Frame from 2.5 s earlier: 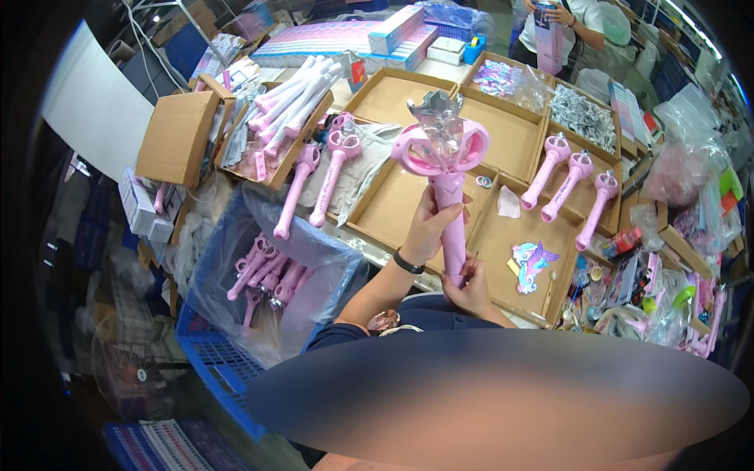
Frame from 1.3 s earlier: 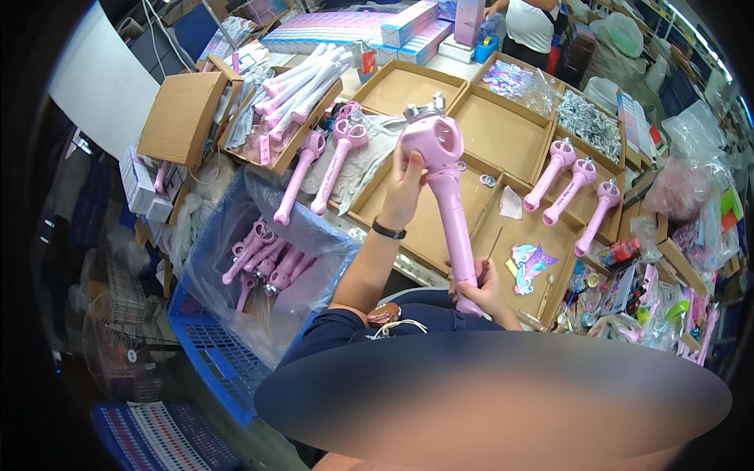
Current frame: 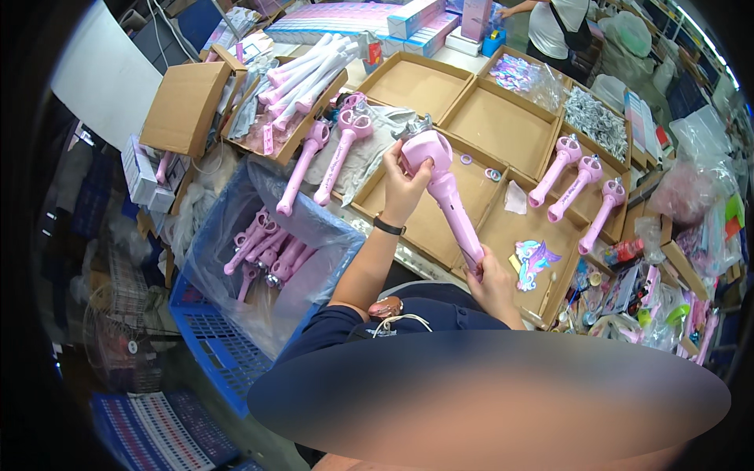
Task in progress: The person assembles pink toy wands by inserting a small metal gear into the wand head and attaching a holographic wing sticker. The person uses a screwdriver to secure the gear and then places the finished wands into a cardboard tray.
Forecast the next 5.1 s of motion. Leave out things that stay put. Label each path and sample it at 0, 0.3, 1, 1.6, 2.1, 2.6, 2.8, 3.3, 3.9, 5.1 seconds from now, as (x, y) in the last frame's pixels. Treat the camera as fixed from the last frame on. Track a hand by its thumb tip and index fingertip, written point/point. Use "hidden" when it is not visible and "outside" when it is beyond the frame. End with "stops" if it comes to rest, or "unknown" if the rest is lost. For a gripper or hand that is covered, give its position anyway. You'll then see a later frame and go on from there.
pink toy wand with silver crown: (447, 198) (450, 196) (428, 201) (432, 208) (425, 215) (376, 195) (378, 210) (437, 246) (460, 204) (431, 219)
small thin screwdriver: hidden hidden (490, 235) (493, 231) (489, 251) (491, 261) (490, 251) stops
holographic wing piece: (531, 264) (531, 264) (531, 264) (531, 264) (531, 264) (531, 264) (536, 262) (488, 253) (511, 192) (500, 210)
left hand: (428, 163)/(403, 142) (427, 168)/(392, 139) (462, 208)/(423, 152) (466, 218)/(439, 170) (449, 228)/(436, 189) (368, 182)/(350, 154) (337, 195)/(356, 164) (433, 200)/(463, 203) (462, 157)/(485, 180) (450, 223)/(442, 196)
right hand: (468, 272)/(481, 266) (473, 273)/(487, 268) (496, 248)/(496, 240) (494, 243)/(491, 238) (488, 251)/(489, 272) (488, 268)/(502, 260) (514, 283)/(527, 273) (495, 248)/(482, 248) (480, 220)/(474, 235) (469, 218)/(461, 234)

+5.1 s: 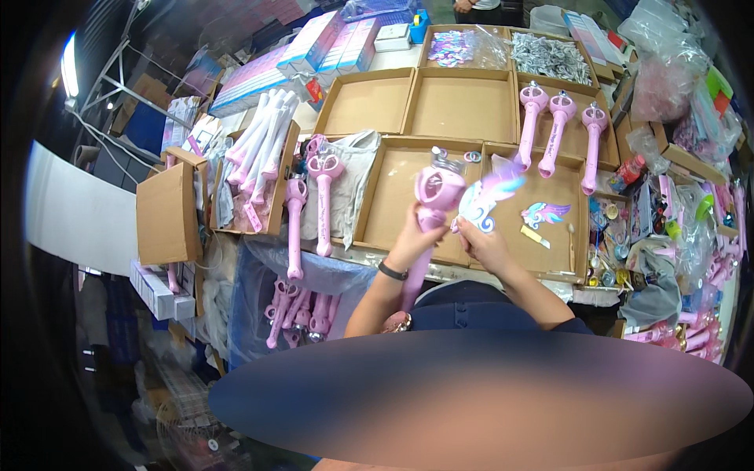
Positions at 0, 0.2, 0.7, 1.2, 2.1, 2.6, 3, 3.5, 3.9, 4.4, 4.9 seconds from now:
pink toy wand with silver crown: (428, 231) (399, 227) (440, 232) (445, 229) (439, 230) (422, 230) (449, 180) (454, 180) (554, 113) (579, 115) (579, 122)
holographic wing piece: (488, 197) (506, 200) (519, 203) (514, 188) (515, 193) (526, 201) stops
left hand: (447, 228)/(429, 204) (391, 204)/(422, 203) (419, 201)/(450, 201) (437, 199)/(438, 188) (430, 205)/(430, 189) (424, 204)/(410, 185) (452, 182)/(442, 157) (413, 160)/(444, 144) (448, 224)/(449, 227) (373, 231)/(367, 228) (338, 227)/(328, 225)
right hand: (460, 218)/(460, 236) (469, 223)/(467, 243) (468, 218)/(461, 224) (470, 208)/(462, 221) (465, 211)/(460, 227) (495, 229)/(485, 243) (464, 254)/(473, 232) (480, 267)/(483, 250) (546, 171)/(551, 169) (573, 146)/(579, 148) (523, 251)/(531, 236)

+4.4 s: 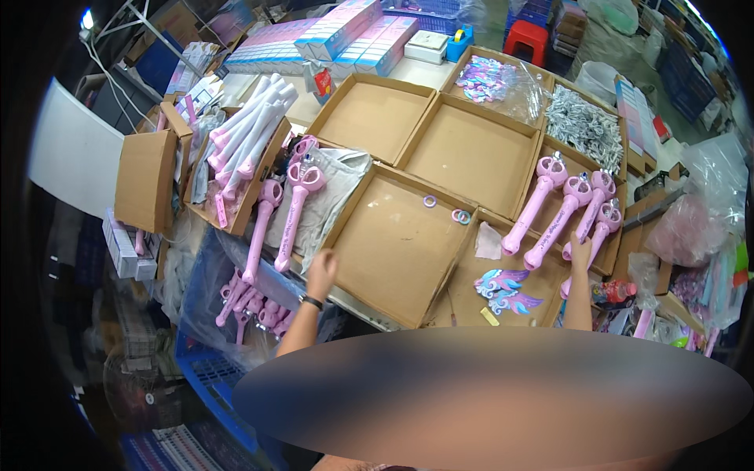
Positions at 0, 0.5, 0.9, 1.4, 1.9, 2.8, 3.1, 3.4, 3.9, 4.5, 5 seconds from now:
pink toy wand with silver crown: (296, 210) (304, 206) (254, 231) (307, 316) (315, 322) (375, 306) (382, 301) (386, 303) (372, 315) (386, 359) (376, 359)
small thin screwdriver: (452, 311) (452, 311) (452, 311) (461, 317) (488, 329) (376, 377) (371, 382) (370, 387) (365, 390) (438, 356) (499, 319)
left hand: (335, 259)/(331, 253) (307, 237)/(297, 230) (286, 262)/(289, 250) (320, 300)/(319, 292) (332, 303)/(328, 290) (297, 273)/(367, 233) (362, 299)/(414, 264) (399, 312)/(416, 277) (321, 283)/(374, 250) (304, 287)/(364, 288) (308, 347)/(366, 335)
right hand: (573, 234)/(579, 236) (478, 326)/(492, 314) (447, 312)/(465, 289) (476, 314)/(484, 304) (492, 306)/(495, 303) (403, 346)/(404, 321) (402, 349)/(403, 323) (402, 352)/(404, 327) (406, 358)/(408, 336) (455, 387)/(451, 363) (514, 286)/(508, 281)

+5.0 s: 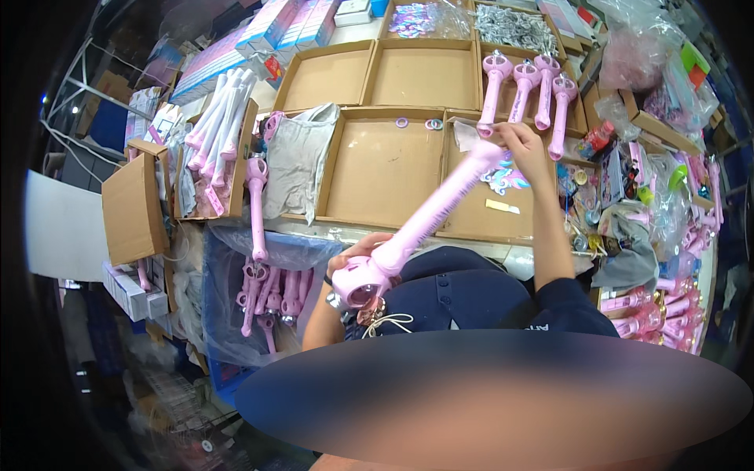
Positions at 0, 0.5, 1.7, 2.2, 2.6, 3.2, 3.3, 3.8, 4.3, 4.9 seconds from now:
pink toy wand with silver crown: (409, 239) (333, 206) (379, 196) stops
small blade with yellow grip: (502, 206) (496, 204) (427, 253) (429, 251) (426, 251) (431, 250) (430, 243) (428, 241) (428, 251) (428, 248)
left hand: (338, 263)/(389, 236) (314, 232)/(354, 216) (349, 226)/(398, 198) (350, 224)/(409, 213) (354, 230)/(407, 204) (345, 225)/(402, 212) (344, 231)/(400, 210) (350, 231)/(403, 211) stops
right hand: (501, 138)/(495, 140) (496, 198)/(502, 199) (437, 251)/(436, 241) (432, 254)/(432, 245) stops

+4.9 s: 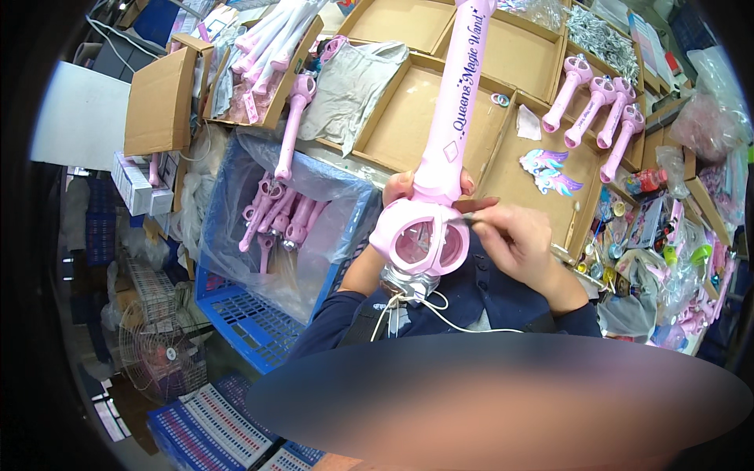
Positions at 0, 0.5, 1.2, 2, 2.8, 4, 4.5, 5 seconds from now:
pink toy wand with silver crown: (443, 150) (442, 132) (465, 160) (461, 123) (382, 138) (413, 160) (422, 169) (427, 171)
small thin screwdriver: hidden hidden hidden hidden hidden (478, 156) (490, 160) (497, 166)
small blade with yellow grip: (467, 220) (516, 219) (559, 218) stops
left hand: (403, 174)/(466, 179) (409, 154)/(456, 162) (431, 148)/(475, 171) (471, 132)/(457, 102) (341, 101)/(384, 83) (398, 111)/(430, 117) (426, 128)/(434, 119) (451, 149)/(434, 125)
right hand: (478, 226)/(482, 217) (529, 203)/(543, 183) (474, 188)/(489, 151) (466, 192)/(465, 177) (511, 221)/(517, 218) (500, 177)/(507, 165) (511, 178)/(516, 166) (512, 169)/(503, 180)

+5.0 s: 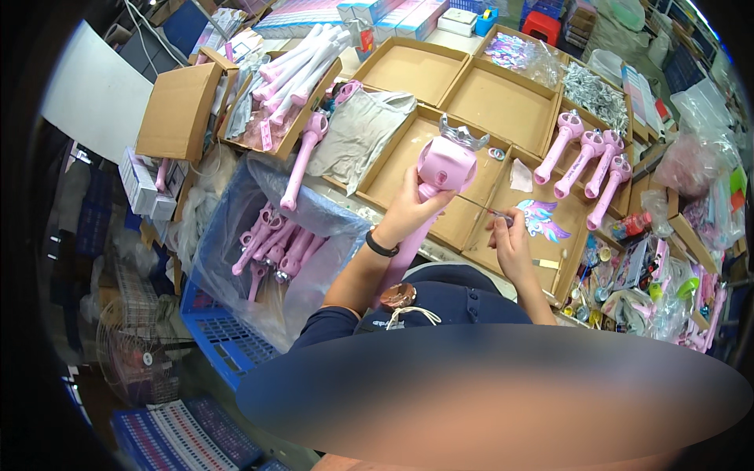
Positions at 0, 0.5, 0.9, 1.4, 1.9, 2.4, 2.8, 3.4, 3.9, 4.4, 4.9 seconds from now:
pink toy wand with silver crown: (426, 212) (429, 215) (429, 216) (415, 211) (421, 212) (421, 215) (427, 219) (426, 218) (422, 217) (449, 231) (451, 229)
small thin screwdriver: (490, 211) (491, 215) (489, 215) (489, 223) (481, 221) (484, 219) (487, 220) (482, 222) (474, 226) hidden hidden
left hand: (450, 193)/(436, 171) (454, 199)/(438, 175) (439, 183)/(439, 175) (399, 160)/(443, 170) (402, 162)/(441, 182) (416, 183)/(425, 172) (421, 187)/(428, 175) (423, 183)/(431, 179) (418, 177)/(429, 177) (490, 250)/(491, 188) (499, 246)/(499, 180)
right hand: (503, 214)/(495, 224) (502, 217)/(497, 220) (497, 220)/(494, 223) (496, 236)/(504, 227) (485, 233)/(493, 226) (490, 226)/(491, 225) (501, 218)/(493, 226) (494, 221)/(488, 235) (483, 235)/(490, 233) (501, 238)/(490, 235) (514, 241)/(509, 234)

